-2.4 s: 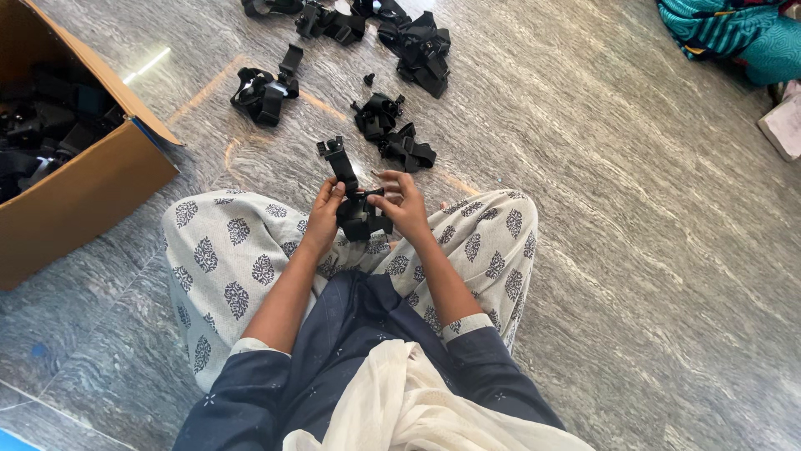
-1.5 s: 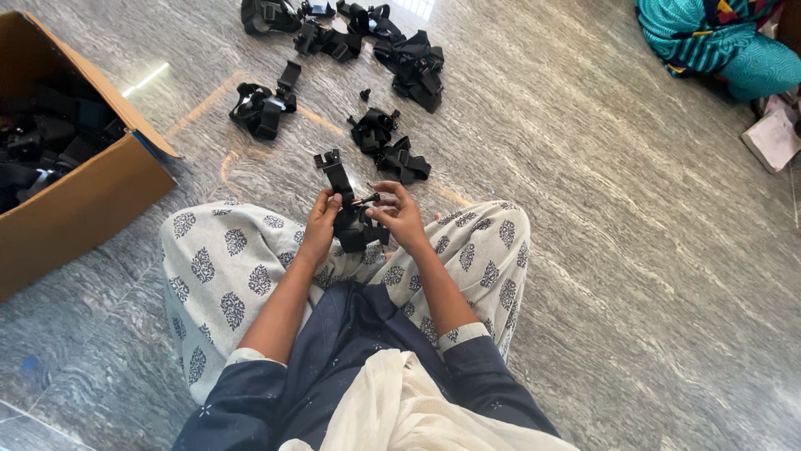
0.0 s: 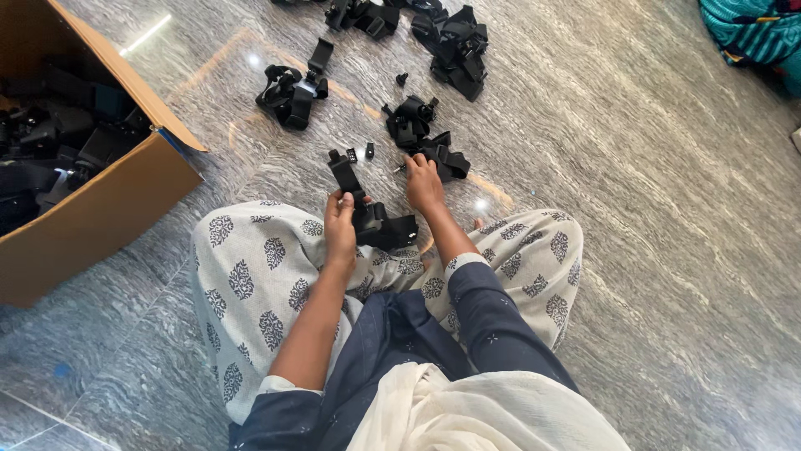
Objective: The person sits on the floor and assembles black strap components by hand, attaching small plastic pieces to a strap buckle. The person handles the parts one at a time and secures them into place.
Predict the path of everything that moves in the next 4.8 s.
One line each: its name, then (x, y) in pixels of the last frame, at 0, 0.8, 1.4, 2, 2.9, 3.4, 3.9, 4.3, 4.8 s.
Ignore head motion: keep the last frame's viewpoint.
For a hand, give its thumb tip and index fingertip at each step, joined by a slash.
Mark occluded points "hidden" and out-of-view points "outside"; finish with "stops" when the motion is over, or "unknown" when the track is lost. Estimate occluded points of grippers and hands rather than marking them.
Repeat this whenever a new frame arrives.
black head strap with phone clamp: (367, 214) (382, 219) (391, 230) (392, 232) (394, 228) (415, 234) (417, 236) (401, 230) (389, 224)
black thumb screw: (402, 167) (442, 196) (423, 226) (421, 227) (429, 214) hidden hidden hidden (415, 218)
left hand: (346, 193)/(354, 189) (369, 202)/(373, 193) (384, 212)/(389, 201) (389, 215)/(391, 202) (394, 223)/(391, 202) (412, 246)/(415, 215) (418, 245)/(412, 222) (395, 221)/(401, 213) (387, 216)/(385, 200)
right hand: (412, 172)/(404, 156) (452, 203)/(452, 193) (421, 228)/(422, 221) (420, 226)/(422, 220) (433, 214)/(432, 205) (429, 210)/(429, 201) (428, 208)/(431, 208) (438, 204)/(434, 192) (415, 225)/(415, 217)

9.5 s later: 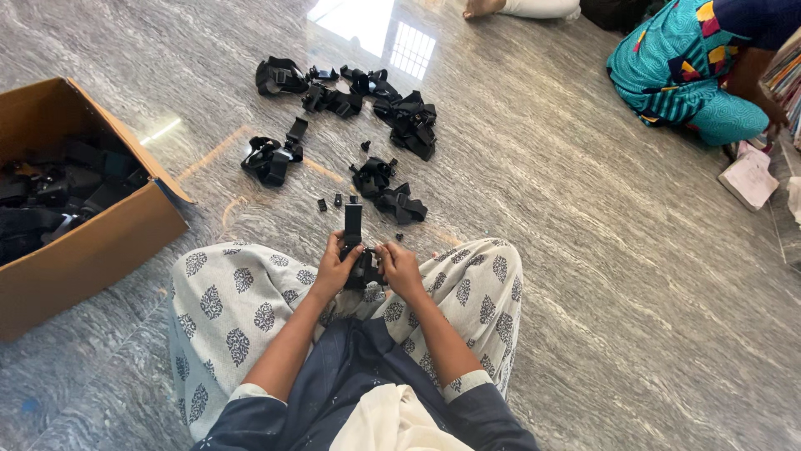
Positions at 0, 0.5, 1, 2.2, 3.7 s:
right hand: (379, 248)/(377, 257) (380, 244)/(375, 242) stops

